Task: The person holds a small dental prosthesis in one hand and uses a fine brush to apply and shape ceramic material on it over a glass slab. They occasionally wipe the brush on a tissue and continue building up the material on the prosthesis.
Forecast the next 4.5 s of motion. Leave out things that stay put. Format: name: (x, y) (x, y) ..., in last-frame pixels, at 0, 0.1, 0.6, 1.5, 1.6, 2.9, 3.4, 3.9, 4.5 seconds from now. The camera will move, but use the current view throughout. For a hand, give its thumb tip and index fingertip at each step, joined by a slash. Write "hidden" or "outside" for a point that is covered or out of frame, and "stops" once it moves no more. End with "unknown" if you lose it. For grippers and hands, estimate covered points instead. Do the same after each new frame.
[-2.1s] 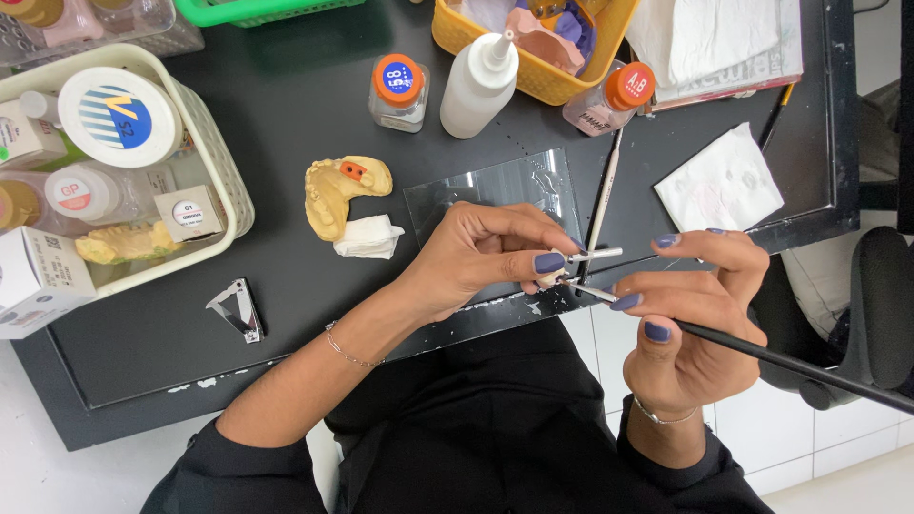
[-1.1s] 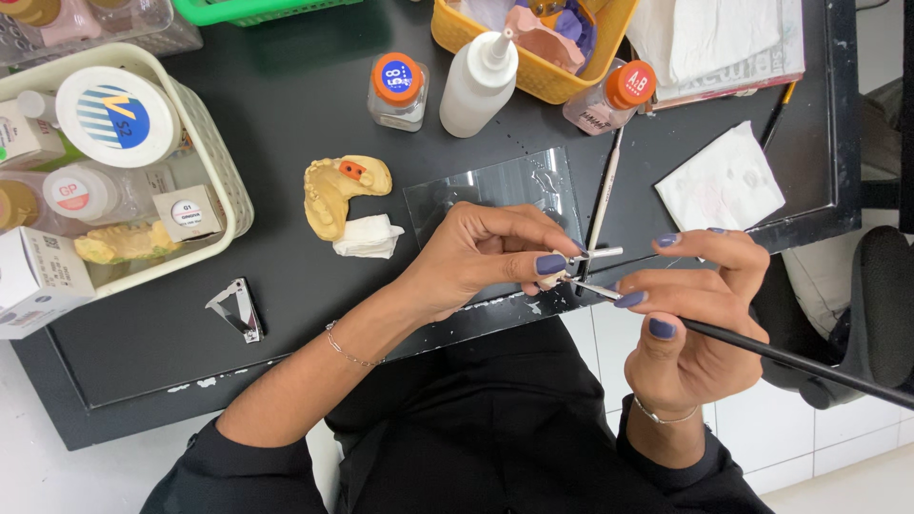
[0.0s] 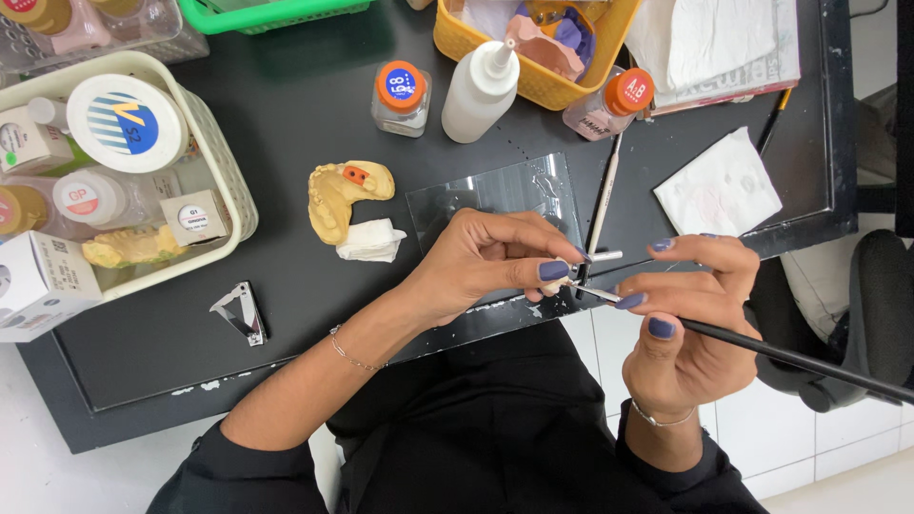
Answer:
black-handled fine brush: (745, 343) (744, 340) (743, 345) (743, 348) (743, 351) (720, 383) stops
right hand: (655, 314)/(641, 297) (659, 316)/(640, 298) (657, 317)/(640, 301) (650, 317)/(637, 300) (651, 317)/(638, 301) (641, 339)/(631, 317) (641, 336)/(630, 314) (639, 336)/(631, 319) (651, 349)/(637, 325)

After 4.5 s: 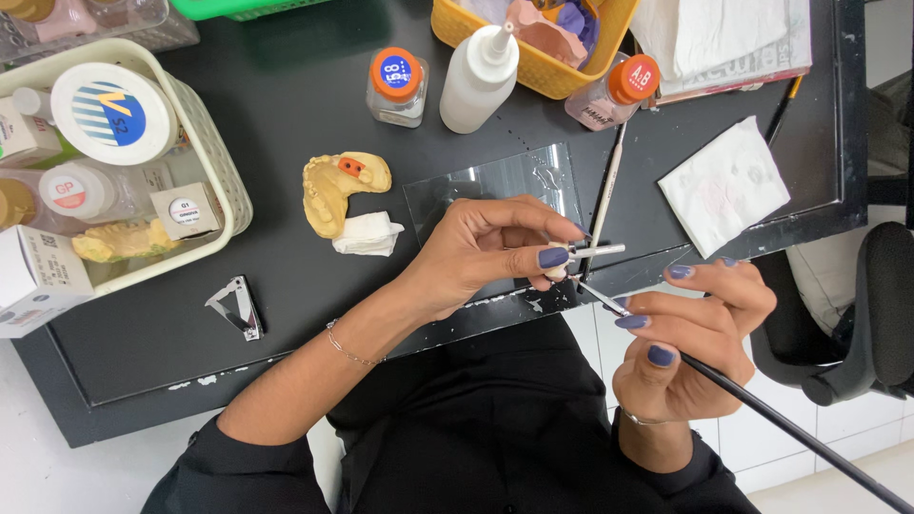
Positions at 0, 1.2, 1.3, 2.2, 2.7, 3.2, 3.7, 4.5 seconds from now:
small dental prosthesis: (558, 267) (548, 227) (548, 231) (559, 234) (531, 192) (535, 200) (540, 219) (548, 278)
black-handled fine brush: (725, 384) (620, 286) (620, 286) (633, 287) (638, 307) (637, 320) (714, 257) (813, 211)
left hand: (550, 259)/(573, 235) (523, 231)/(534, 214) (526, 234)/(535, 214) (533, 238)/(547, 215) (502, 199)/(519, 173) (504, 205)/(523, 180) (513, 218)/(533, 198) (534, 264)/(556, 253)
right hand: (655, 346)/(640, 320) (545, 264)/(620, 254) (540, 261)/(618, 252) (577, 251)/(629, 251) (550, 264)/(542, 264) (594, 277)/(584, 262) (703, 245)/(707, 222) (814, 227)/(820, 211)

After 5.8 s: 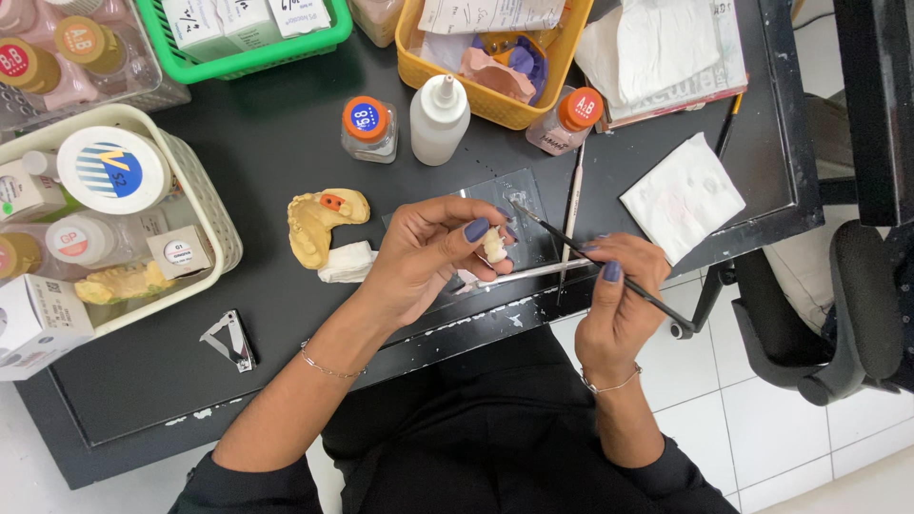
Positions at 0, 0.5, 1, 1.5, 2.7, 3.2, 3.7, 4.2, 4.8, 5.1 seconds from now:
small dental prosthesis: (491, 244) (490, 239) (487, 234) (474, 233) (497, 250) (505, 251) (503, 231) stops
black-handled fine brush: (601, 267) (587, 275) (583, 275) (597, 281) (648, 291) (638, 287) (619, 279) (606, 276) stops
left hand: (473, 230)/(495, 219) (468, 224)/(492, 215) (470, 221)/(493, 212) (456, 216)/(479, 211) (479, 235)/(505, 227) (484, 236)/(509, 226) (484, 222)/(504, 205) (487, 219)/(508, 202) (487, 217)/(511, 204) (483, 220)/(504, 199)
right hand: (611, 262)/(594, 255) (589, 280)/(577, 265) (586, 283)/(574, 266) (593, 284)/(585, 266) (652, 294)/(652, 270) (629, 293)/(634, 265) (609, 271)/(602, 263) (564, 265)/(558, 265) (554, 265)/(552, 263) (568, 273)/(563, 265)

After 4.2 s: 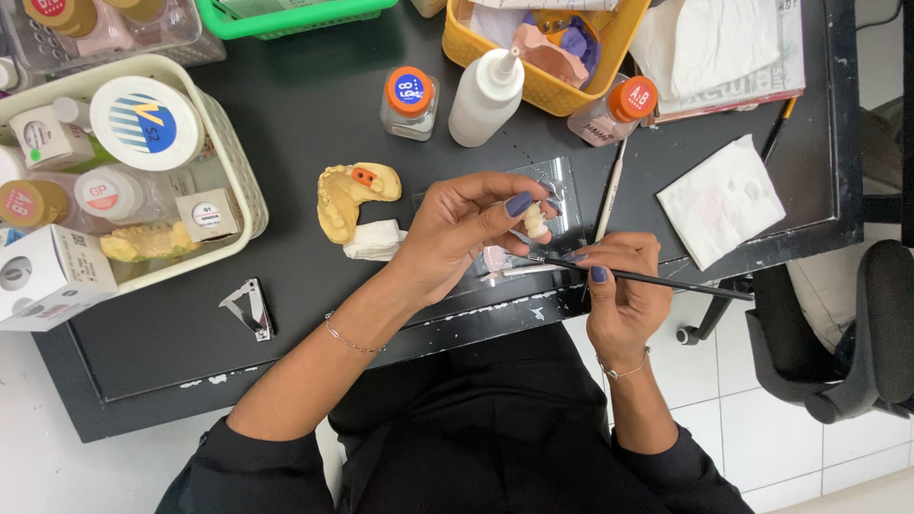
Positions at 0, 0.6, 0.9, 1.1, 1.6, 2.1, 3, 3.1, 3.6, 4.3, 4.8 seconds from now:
small dental prosthesis: (534, 220) (537, 220) (535, 215) (532, 213) (548, 242) (554, 255) (551, 254) (552, 255) (550, 253) stops
black-handled fine brush: (631, 276) (621, 277) (627, 278) (645, 291) (680, 338) (685, 334) (684, 329) (685, 329) (714, 347) (687, 378) (683, 379)
left hand: (516, 207)/(539, 191) (518, 205)/(543, 194) (514, 207)/(536, 187) (510, 206)/(530, 185) (526, 246)/(531, 217) (531, 252)/(532, 227) (529, 250)/(533, 225) (530, 251)/(533, 224) (528, 247)/(532, 224) (531, 253)/(534, 230) (533, 254)/(533, 232)
right hand: (589, 260)/(582, 260) (578, 260)/(576, 258) (592, 270)/(587, 261) (631, 295)/(627, 276) (678, 351)/(692, 334) (696, 342)/(694, 330) (686, 332)/(688, 319) (686, 333)/(689, 319) (716, 347)/(724, 329) (645, 337)/(644, 317) (634, 334)/(636, 318)

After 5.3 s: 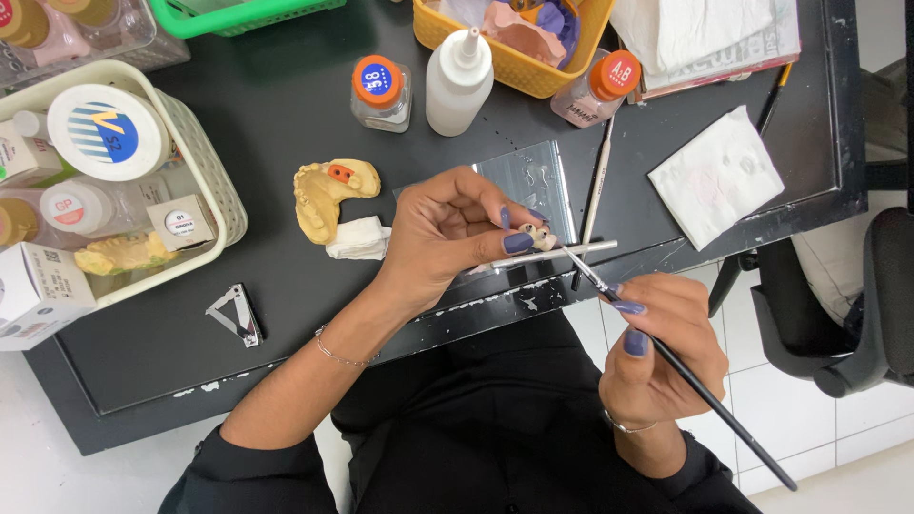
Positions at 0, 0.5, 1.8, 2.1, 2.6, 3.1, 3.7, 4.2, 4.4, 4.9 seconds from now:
small dental prosthesis: (538, 236) (538, 237) (541, 240) (540, 239) (524, 227) (512, 234) (514, 228) (517, 220) stops
black-handled fine brush: (673, 361) (675, 366) (679, 370) (688, 373) (713, 276) (637, 197) (627, 198) stops
white-handled sculpting tool: (594, 197) (594, 197) (594, 197) (594, 197) (594, 197) (594, 197) (618, 169) (762, 229) (690, 253) (630, 246)
left hand: (518, 242)/(497, 219) (518, 240)/(475, 220) (520, 241)/(476, 223) (521, 240)/(477, 221) (501, 229)/(475, 203) (494, 230)/(471, 209) (497, 221)/(475, 203) (498, 213)/(476, 195) (499, 210)/(476, 191) (494, 207)/(473, 189)
right hand: (633, 327)/(635, 308) (638, 334)/(629, 311) (642, 335)/(632, 314) (659, 333)/(650, 314) (672, 237)/(674, 230) (627, 216)/(621, 176) (611, 166)/(626, 165) (747, 213)/(755, 174) (656, 236)/(647, 220) (586, 214)/(580, 205)

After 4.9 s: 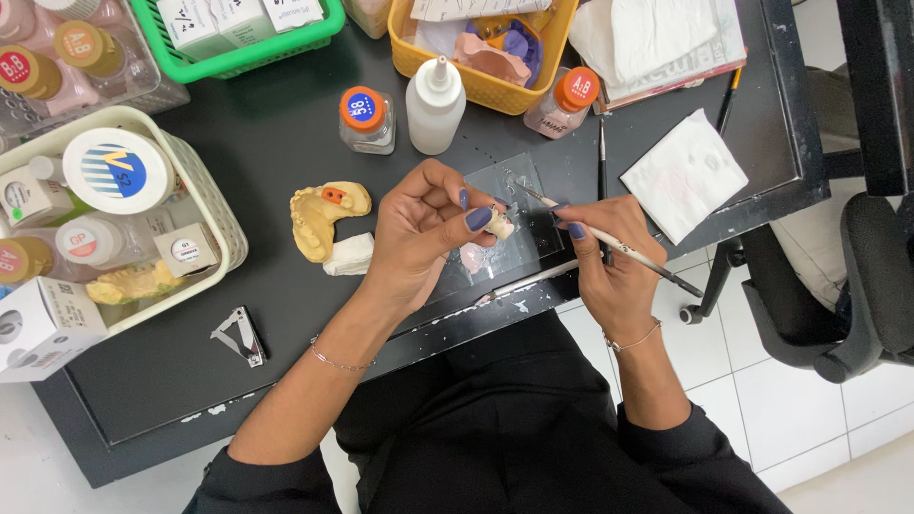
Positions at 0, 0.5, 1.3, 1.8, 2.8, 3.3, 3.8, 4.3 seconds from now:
small dental prosthesis: (498, 223) (501, 225) (510, 225) (510, 219) (515, 221) (516, 220) (519, 222) (522, 231)
white-handled sculpting tool: (607, 240) (628, 243) (749, 260) (608, 272) (601, 271) (602, 271) (678, 282) (664, 284)
left hand: (480, 216)/(460, 201) (483, 218)/(462, 202) (490, 219)/(469, 202) (491, 215)/(469, 198) (495, 216)/(475, 199) (493, 215)/(473, 197) (500, 229)/(469, 203) (503, 233)/(476, 206)
right hand: (568, 217)/(562, 209) (593, 222)/(597, 211) (746, 233)/(721, 235) (589, 259)/(574, 264) (579, 257)/(566, 260) (579, 258)/(565, 259) (668, 281)/(656, 274) (652, 278)/(653, 268)

